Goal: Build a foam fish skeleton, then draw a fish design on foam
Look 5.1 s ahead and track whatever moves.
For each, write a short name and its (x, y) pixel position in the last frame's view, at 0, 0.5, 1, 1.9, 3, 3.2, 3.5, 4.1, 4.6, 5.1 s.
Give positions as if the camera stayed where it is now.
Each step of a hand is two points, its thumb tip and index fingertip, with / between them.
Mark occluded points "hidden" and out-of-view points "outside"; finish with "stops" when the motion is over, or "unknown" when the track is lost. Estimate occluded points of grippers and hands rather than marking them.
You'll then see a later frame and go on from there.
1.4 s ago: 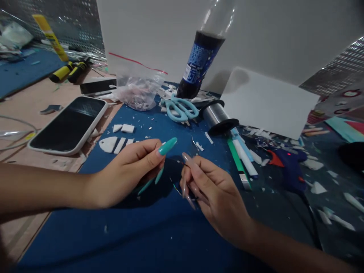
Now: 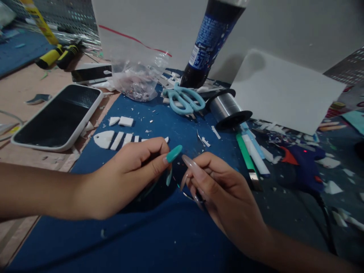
thin beaded string: (185, 190) (187, 190) (189, 191) (189, 166) (191, 159) (191, 160) (192, 160) (192, 160) (192, 157) (193, 164)
left hand: (174, 154)/(159, 172) (172, 156)/(159, 174) (172, 145)/(158, 167) (160, 130)/(154, 155) (162, 129)/(156, 152) (163, 129)/(157, 155) (162, 131)/(157, 157) (165, 131)/(159, 156) (166, 133)/(160, 156) (166, 135)/(160, 158)
right hand: (191, 161)/(187, 182) (191, 161)/(187, 180) (202, 161)/(199, 183) (193, 162)/(202, 164) (207, 153)/(203, 153) (208, 154)/(202, 152) (208, 156)/(203, 152) (204, 155)/(203, 153) (213, 154)/(207, 155) (203, 148)/(211, 159)

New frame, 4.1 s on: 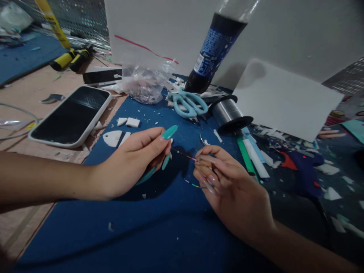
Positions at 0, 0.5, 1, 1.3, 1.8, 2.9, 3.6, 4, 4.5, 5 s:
thin beaded string: (196, 161) (196, 157) (197, 164) (197, 169) (197, 170) (198, 169) (198, 168) (197, 175) (205, 185) (206, 186)
left hand: (171, 133)/(165, 156) (172, 134)/(166, 156) (172, 137)/(166, 157) (172, 136)/(166, 157) (171, 136)/(165, 158) (172, 137)/(165, 159) (173, 138)/(165, 159) (175, 142)/(163, 164) (176, 145)/(165, 163) (179, 143)/(168, 160)
right hand: (207, 156)/(206, 154) (216, 156)/(210, 157) (206, 149)/(213, 160) (207, 148)/(210, 164) (209, 147)/(212, 165) (198, 152)/(208, 165) (205, 151)/(209, 167) (206, 157)/(208, 165) unknown

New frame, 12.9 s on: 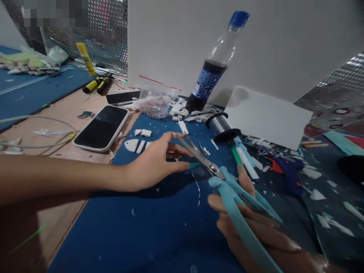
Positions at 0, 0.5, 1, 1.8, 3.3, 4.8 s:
light blue scissors: (226, 184) (225, 168) (224, 150) (190, 129) (187, 137) (187, 137)
thin beaded string: (197, 182) (197, 182) (197, 182) (197, 182) (200, 182) (170, 171)
left hand: (192, 164)/(186, 139) (177, 138)/(174, 131) (177, 155)/(170, 168) (181, 158)/(171, 162) (162, 127)/(166, 144) (184, 149)/(184, 153)

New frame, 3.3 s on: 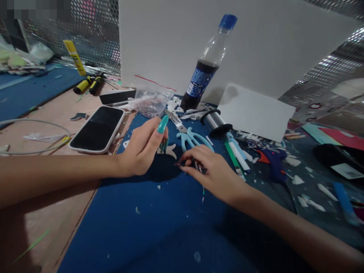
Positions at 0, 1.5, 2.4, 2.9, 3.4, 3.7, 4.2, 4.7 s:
light blue scissors: (187, 135) (187, 135) (184, 133) (224, 140) (213, 158) stops
thin beaded string: (199, 176) (172, 168) (167, 175) (168, 173) (170, 173) (168, 171) stops
left hand: (163, 126)/(166, 142) (183, 146)/(184, 150) (190, 160)/(180, 162) (186, 152)/(180, 161) (179, 153)/(178, 160) (174, 154)/(173, 157) (177, 151)/(175, 157) (175, 150)/(175, 157)
right hand: (185, 164)/(182, 165) (198, 149)/(204, 139) (193, 143)/(199, 146) (212, 161)/(219, 146) (219, 164)/(226, 165) (222, 164)/(222, 161) (221, 164)/(224, 162) (222, 163)/(223, 164)

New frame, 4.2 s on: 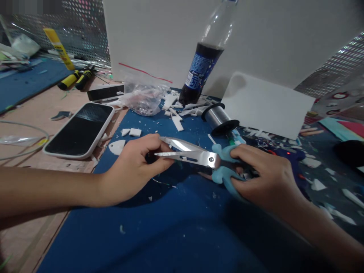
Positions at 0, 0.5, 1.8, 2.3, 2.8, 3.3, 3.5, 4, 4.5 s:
light blue scissors: (216, 162) (214, 161) hidden (214, 152) (204, 155) stops
thin beaded string: (159, 181) (159, 181) (159, 181) (159, 182) (183, 179) (164, 202) (180, 182) (248, 132) (244, 138)
left hand: (171, 155)/(169, 163) (169, 154)/(169, 163) (172, 155)/(167, 164) (176, 153)/(169, 166) (185, 176)/(186, 176) (181, 141)/(183, 140) (172, 149)/(172, 119) (147, 160)/(136, 139) (151, 160)/(146, 151)

